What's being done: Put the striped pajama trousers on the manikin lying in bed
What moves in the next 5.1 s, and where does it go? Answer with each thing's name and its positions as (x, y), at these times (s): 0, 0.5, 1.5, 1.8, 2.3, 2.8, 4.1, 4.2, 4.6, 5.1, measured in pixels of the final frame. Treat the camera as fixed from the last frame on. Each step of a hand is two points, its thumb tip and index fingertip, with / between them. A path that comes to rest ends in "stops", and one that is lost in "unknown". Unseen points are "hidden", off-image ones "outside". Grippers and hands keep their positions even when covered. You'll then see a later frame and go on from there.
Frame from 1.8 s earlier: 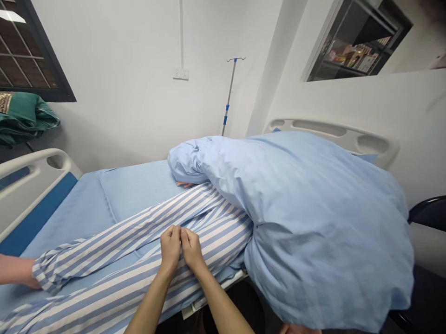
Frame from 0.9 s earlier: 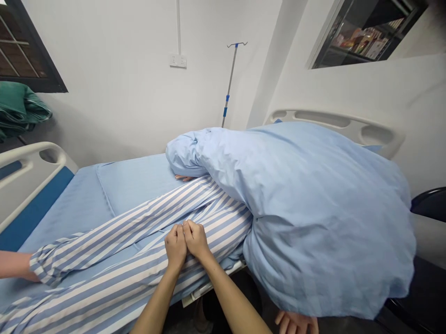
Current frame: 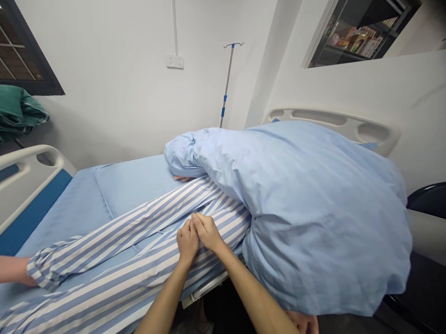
blue and white striped pajama trousers: (155, 256) (161, 252) (161, 248) (164, 250) (163, 251) (164, 252) (164, 259) (168, 259) (161, 259) (152, 262)
left hand: (192, 221)/(196, 230) (199, 214)/(200, 227) (202, 215)/(205, 225) (213, 204)/(213, 215) (211, 211)/(214, 221) (214, 207)/(219, 216) (196, 219)/(198, 230) (164, 229)/(165, 241) (62, 280)/(50, 299) (51, 289)/(50, 301)
right hand: (194, 217)/(197, 229) (203, 215)/(202, 227) (207, 211)/(207, 222) (217, 206)/(210, 216) (215, 204)/(217, 216) (218, 207)/(217, 218) (230, 202)/(228, 205) (230, 202)/(228, 207) (228, 204)/(230, 211) (222, 206)/(226, 215)

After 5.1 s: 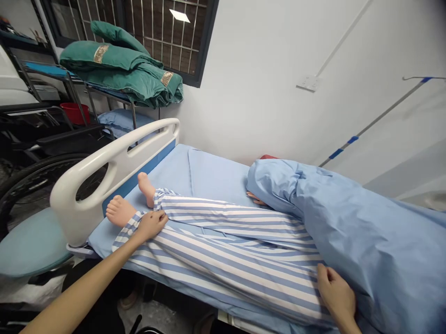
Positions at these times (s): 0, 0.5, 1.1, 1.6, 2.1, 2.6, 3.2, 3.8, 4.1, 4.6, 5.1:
blue and white striped pajama trousers: (226, 255) (222, 251) (219, 250) (221, 252) (218, 252) (220, 251) (219, 249) (223, 248) stops
left hand: (164, 216)/(160, 223) (163, 214)/(161, 221) (160, 208)/(158, 216) (158, 213)/(160, 218) (157, 215)/(160, 218) (157, 216)/(160, 217) (125, 202)/(139, 206) (155, 208)/(151, 216) (156, 212)/(155, 221) (156, 215)/(159, 220) (163, 208)/(159, 218)
right hand: (319, 265)/(321, 279) (198, 210)/(203, 223) (162, 209)/(157, 220) (160, 211)/(155, 223) (160, 214)/(154, 225) (160, 214)/(155, 225) (152, 210)/(145, 219) (159, 213)/(149, 219) (159, 213)/(151, 223) (161, 214)/(153, 222) (168, 213)/(158, 221)

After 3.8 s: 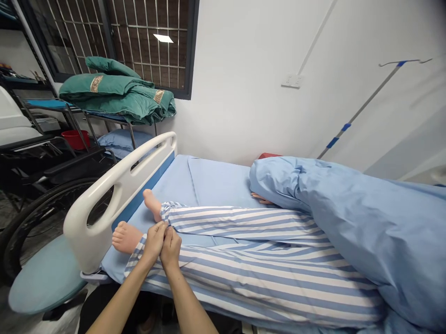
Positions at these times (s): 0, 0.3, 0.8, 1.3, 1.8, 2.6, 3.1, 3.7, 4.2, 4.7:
blue and white striped pajama trousers: (238, 257) (238, 257) (238, 258) (240, 256) (242, 259) stops
left hand: (166, 223)/(163, 233) (167, 228)/(168, 237) (168, 230)/(171, 235) (174, 223)/(171, 233) (176, 229)/(177, 238) (186, 228)/(184, 239) (188, 229)/(189, 239) (193, 228)/(191, 237) (197, 233)/(196, 244) (197, 233)/(198, 243)
right hand: (170, 228)/(161, 236) (171, 228)/(163, 239) (172, 229)/(166, 238) (180, 227)/(171, 237) (178, 227)/(173, 238) (190, 227)/(183, 238) (191, 227)/(184, 236) (196, 228)/(188, 237) (205, 224)/(199, 236) (202, 233)/(195, 242)

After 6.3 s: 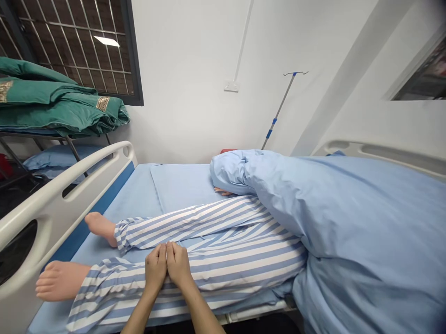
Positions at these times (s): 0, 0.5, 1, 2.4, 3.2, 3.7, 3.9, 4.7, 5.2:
left hand: (166, 245)/(167, 256) (176, 241)/(176, 253) (177, 242)/(178, 254) (188, 245)/(185, 259) (200, 243)/(198, 256) (199, 244)/(198, 257) (200, 245)/(196, 259) (210, 244)/(212, 256) (213, 243)/(214, 256)
right hand: (169, 245)/(167, 259) (179, 239)/(177, 251) (179, 238)/(177, 253) (192, 239)/(191, 254) (204, 239)/(200, 251) (205, 236)/(206, 250) (212, 238)/(212, 252) (215, 237)/(214, 249) (218, 241)/(217, 254)

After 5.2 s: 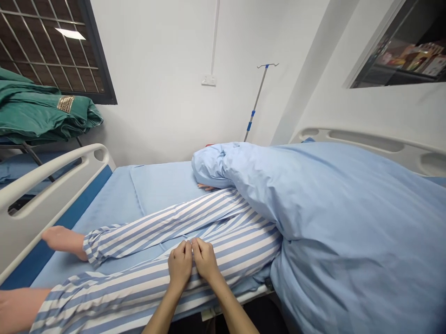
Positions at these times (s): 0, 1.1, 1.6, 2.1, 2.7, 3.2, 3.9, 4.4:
left hand: (189, 241)/(191, 253) (201, 237)/(205, 250) (208, 236)/(211, 250) (219, 227)/(219, 246) (217, 236)/(220, 250) (229, 231)/(230, 248) (229, 232)/(233, 246) (231, 230)/(235, 245)
right hand: (192, 238)/(192, 252) (206, 234)/(208, 248) (211, 237)/(209, 249) unknown

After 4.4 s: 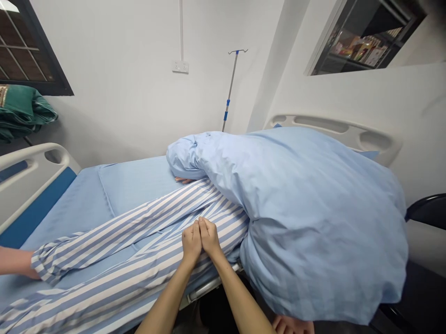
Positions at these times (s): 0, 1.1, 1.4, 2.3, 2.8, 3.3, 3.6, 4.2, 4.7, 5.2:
blue and white striped pajama trousers: (150, 260) (153, 257) (154, 257) (157, 253) (159, 251) (152, 253) (152, 255) (154, 254) (149, 255) (132, 263)
left hand: (198, 221)/(203, 235) (206, 216)/(211, 230) (213, 208)/(213, 223) (212, 211)/(215, 224) (218, 207)/(220, 220) (219, 209)/(225, 220) (219, 213)/(221, 226) (71, 261)/(64, 281) (48, 280)/(36, 301) (40, 291)/(36, 312)
right hand: (201, 219)/(201, 231) (209, 215)/(209, 226) (218, 211)/(215, 223) (215, 211)/(215, 221) (223, 207)/(221, 218) (226, 203)/(228, 214) (228, 204)/(230, 215) (225, 206)/(229, 216) (222, 206)/(227, 215) (108, 243)/(120, 254)

